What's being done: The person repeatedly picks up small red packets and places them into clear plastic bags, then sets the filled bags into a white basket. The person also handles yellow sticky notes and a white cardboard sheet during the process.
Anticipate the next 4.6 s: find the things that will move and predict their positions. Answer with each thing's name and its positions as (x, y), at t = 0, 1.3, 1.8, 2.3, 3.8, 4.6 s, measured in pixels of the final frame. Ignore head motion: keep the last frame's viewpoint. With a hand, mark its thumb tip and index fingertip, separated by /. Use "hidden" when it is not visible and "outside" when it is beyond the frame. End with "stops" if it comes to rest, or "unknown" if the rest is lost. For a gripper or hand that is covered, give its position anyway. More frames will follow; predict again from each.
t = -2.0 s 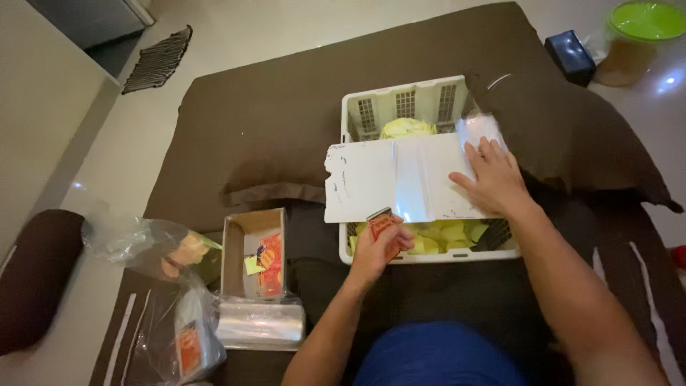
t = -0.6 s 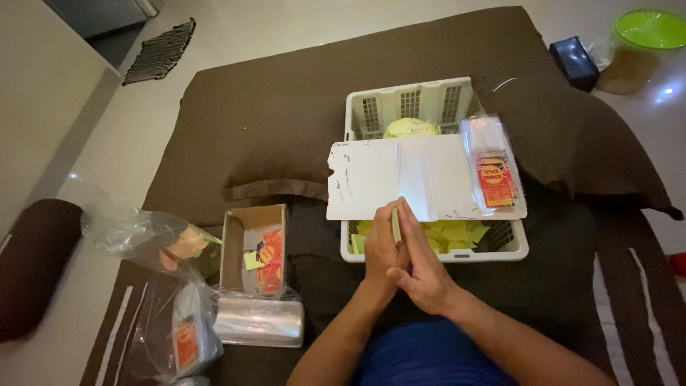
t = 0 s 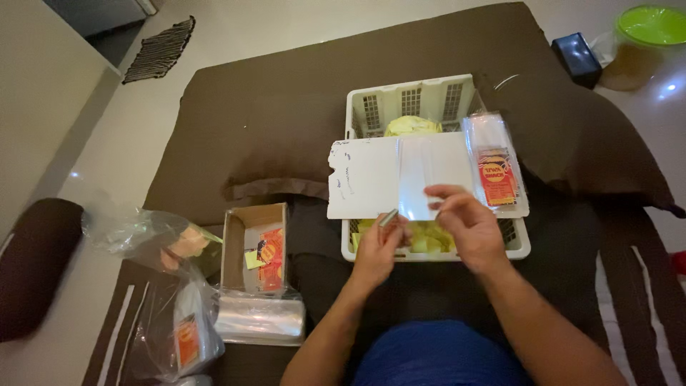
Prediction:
stack of red snack stickers: (389, 219) (422, 243) (421, 244) (423, 241) (399, 204) (392, 218)
red snack sticker: (437, 206) (414, 188) (416, 191) (419, 189) (502, 174) (502, 174)
clear plastic bag: (418, 176) (418, 176) (418, 176) (420, 174) (497, 159) (497, 159)
left hand: (402, 228)/(407, 222) (417, 255)/(418, 237) (421, 251)/(420, 239) (423, 247)/(422, 237) (407, 213)/(406, 203) (403, 222)/(396, 209)
right hand: (433, 221)/(434, 216) (417, 187)/(425, 162) (414, 168)/(419, 146) (408, 156)/(428, 120) (425, 228)/(429, 196) (425, 227)/(427, 196)

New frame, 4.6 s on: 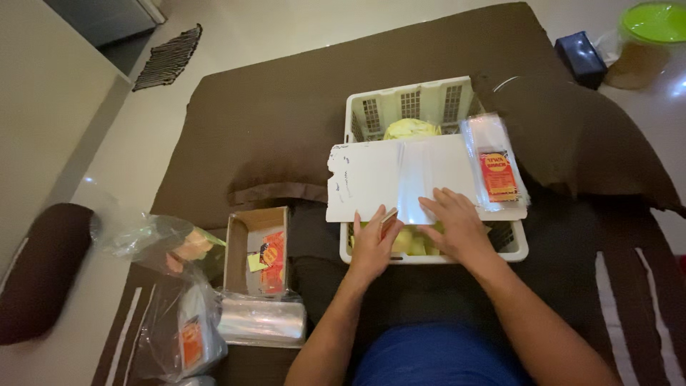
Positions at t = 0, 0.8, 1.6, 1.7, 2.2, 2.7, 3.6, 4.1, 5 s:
stack of red snack stickers: (389, 220) (405, 239) (384, 237) (382, 239) (397, 239) (420, 243) (414, 245) (413, 244) (393, 217)
red snack sticker: hidden hidden (437, 217) (421, 275) (416, 182) (413, 191) (411, 191) (412, 191) (497, 176)
clear plastic bag: (418, 177) (418, 177) (418, 177) (418, 177) (418, 177) (418, 177) (412, 178) (413, 176) (489, 158)
left hand: (399, 224)/(393, 211) (411, 236)/(409, 220) (397, 239)/(402, 236) (399, 242)/(400, 241) (398, 242)/(394, 228) (414, 254)/(420, 234) (410, 256)/(414, 240) (411, 254)/(414, 241) (405, 220)/(413, 216)
right hand: (422, 229)/(423, 198) (411, 238)/(406, 218) (434, 224)/(433, 219) (423, 243)/(423, 238) (427, 184)/(432, 164) (419, 192)/(425, 174) (407, 160)/(427, 124) (411, 169)/(433, 127) (424, 203)/(430, 184)

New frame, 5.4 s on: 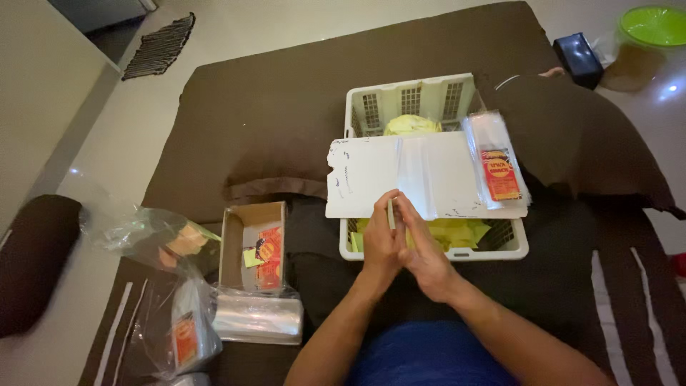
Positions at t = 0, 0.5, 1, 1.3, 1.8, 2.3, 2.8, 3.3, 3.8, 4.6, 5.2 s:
stack of red snack stickers: (391, 214) (396, 218) (393, 220) (383, 226) (404, 236) (402, 238) (422, 250) (421, 249) (420, 250) (422, 250) (407, 244)
red snack sticker: hidden hidden hidden (442, 207) (426, 170) (417, 190) (415, 197) (416, 194) (414, 198) (416, 197) (493, 175)
clear plastic bag: (415, 172) (415, 172) (415, 172) (415, 172) (415, 172) (415, 172) (415, 172) (415, 172) (415, 172) (419, 179) (491, 159)
left hand: (400, 212)/(395, 193) (402, 213)/(401, 197) (401, 216)/(399, 195) (404, 229)/(405, 224) (404, 245)/(408, 222) (403, 247)/(403, 223) (417, 261)/(419, 243) (413, 260)/(418, 244) (413, 259)/(417, 245) (413, 260)/(417, 244) (420, 246)/(421, 246)
right hand: (401, 251)/(404, 199) (411, 241)/(408, 199) (395, 257)/(405, 209) (435, 221)/(438, 217) (444, 177)/(450, 157) (424, 189)/(430, 171) (416, 184)/(421, 159) (417, 176)/(419, 153) (414, 181)/(414, 167) (409, 157)/(431, 117) (504, 146)/(510, 113)

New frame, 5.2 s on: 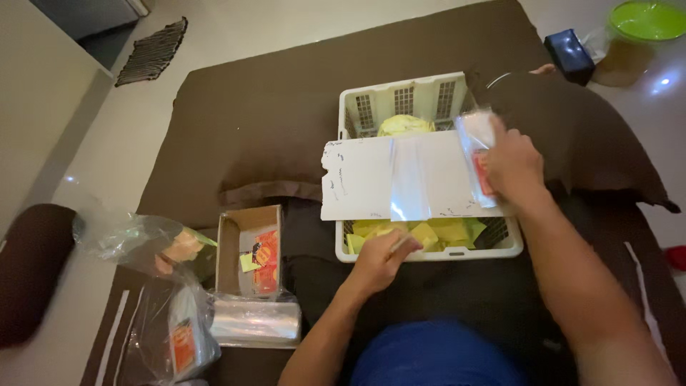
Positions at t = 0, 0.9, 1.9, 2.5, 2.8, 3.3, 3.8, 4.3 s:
stack of red snack stickers: (400, 244) (390, 223) (392, 237) (370, 228) (356, 179) (362, 156) (412, 250) (409, 247)
red snack sticker: hidden hidden (411, 178) (415, 180) (420, 178) (420, 180) (410, 190) (407, 192)
yellow backing paper: hidden hidden (417, 234) (356, 172) (355, 163) hidden hidden hidden
left hand: (413, 247)/(414, 246) (402, 221)/(388, 195) (391, 246)/(390, 225) (376, 224)/(371, 214) (358, 184)/(352, 172) (360, 161)/(363, 145) (409, 259)/(423, 236) (404, 256)/(409, 240)
right hand: (495, 144)/(500, 111) (380, 267)/(398, 204) (417, 178)/(423, 159) (421, 181)/(427, 163) (425, 178)/(431, 162) (425, 179)/(430, 164) (414, 189)/(422, 171) (409, 179)/(409, 160)

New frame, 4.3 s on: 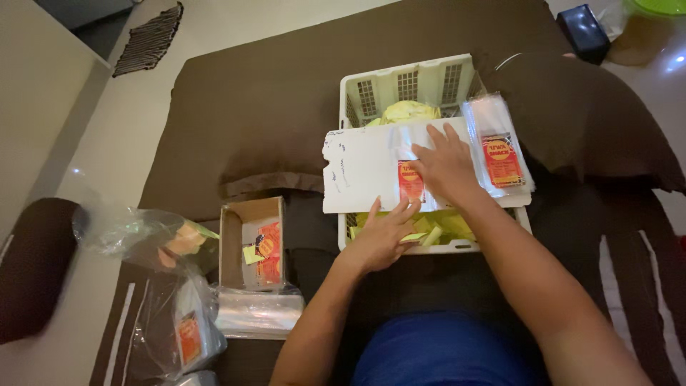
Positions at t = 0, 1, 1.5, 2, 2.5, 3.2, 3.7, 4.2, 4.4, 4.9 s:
stack of red snack stickers: (413, 238) (373, 201) (390, 178) (402, 223) (405, 217) (394, 224) (393, 227) (391, 222) (420, 231) (415, 234)
red snack sticker: (411, 182) (489, 164) (501, 166) stops
red snack sticker: hidden hidden hidden hidden hidden (421, 218) (426, 184) (415, 176) (413, 178) (412, 183)
clear plastic bag: (411, 167) (484, 147) (496, 148) stops
left hand: (408, 247)/(412, 232) (381, 202)/(387, 195) (395, 186)/(398, 188) (422, 235)/(430, 220) (409, 226)/(409, 197) (400, 234)/(406, 212) (396, 236)/(396, 216) (389, 228)/(387, 210) (417, 241)/(416, 226) (417, 241)/(412, 232)
right hand: (413, 168)/(414, 147) (498, 136)/(504, 110) (428, 195)/(437, 158) (403, 267)/(378, 217) (416, 223)/(411, 199) (432, 211)/(433, 203) (442, 170)/(446, 156) (420, 178)/(428, 158) (416, 180)/(426, 158) (414, 162)/(410, 151)

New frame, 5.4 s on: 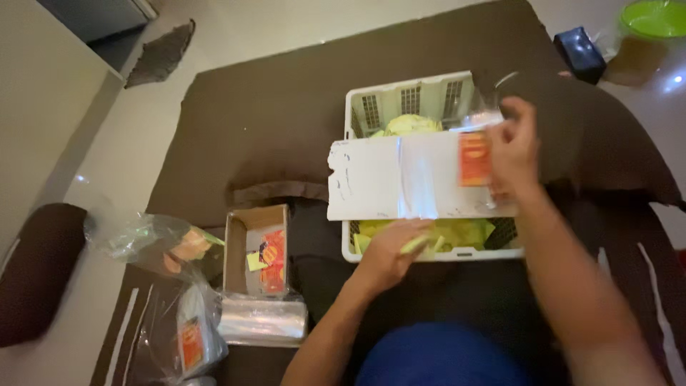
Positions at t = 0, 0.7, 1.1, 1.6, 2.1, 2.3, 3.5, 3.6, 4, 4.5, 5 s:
stack of red snack stickers: (414, 243) (402, 220) (403, 223) (387, 218) (386, 228) (389, 232) (419, 246) (418, 246) (421, 250) (394, 233) (402, 223)
red snack sticker: (475, 159) (500, 177) (500, 177) (500, 177) (500, 177) (500, 177) (500, 177) (500, 177) (500, 177) hidden hidden
red snack sticker: hidden hidden hidden hidden (439, 200) (425, 175) (413, 193) (413, 192) (417, 190) (489, 180) (504, 180)
clear plastic bag: (477, 145) (494, 161) (494, 161) (494, 161) (494, 161) (494, 161) (494, 161) (494, 161) (494, 161) hidden hidden
clear plastic bag: (417, 177) (417, 177) (417, 177) (417, 177) (417, 177) (417, 177) (417, 177) (417, 177) (418, 178) (486, 162) (498, 164)
left hand: (422, 246)/(425, 230) (408, 226)/(407, 202) (412, 220)/(396, 192) (406, 222)/(406, 203) (399, 236)/(398, 229) (393, 234)/(391, 223) (410, 257)/(418, 242) (410, 257)/(416, 243) (417, 261)/(419, 244) (403, 233)/(412, 227) (406, 230)/(407, 206)
right hand: (489, 131)/(503, 108) (405, 226)/(406, 200) (397, 276)/(409, 203) (410, 247)/(412, 214) (433, 208)/(437, 199) (430, 176)/(440, 153) (414, 179)/(419, 159) (416, 176)/(415, 162) (428, 168)/(439, 137) (494, 158)/(502, 136) (408, 231)/(405, 208)

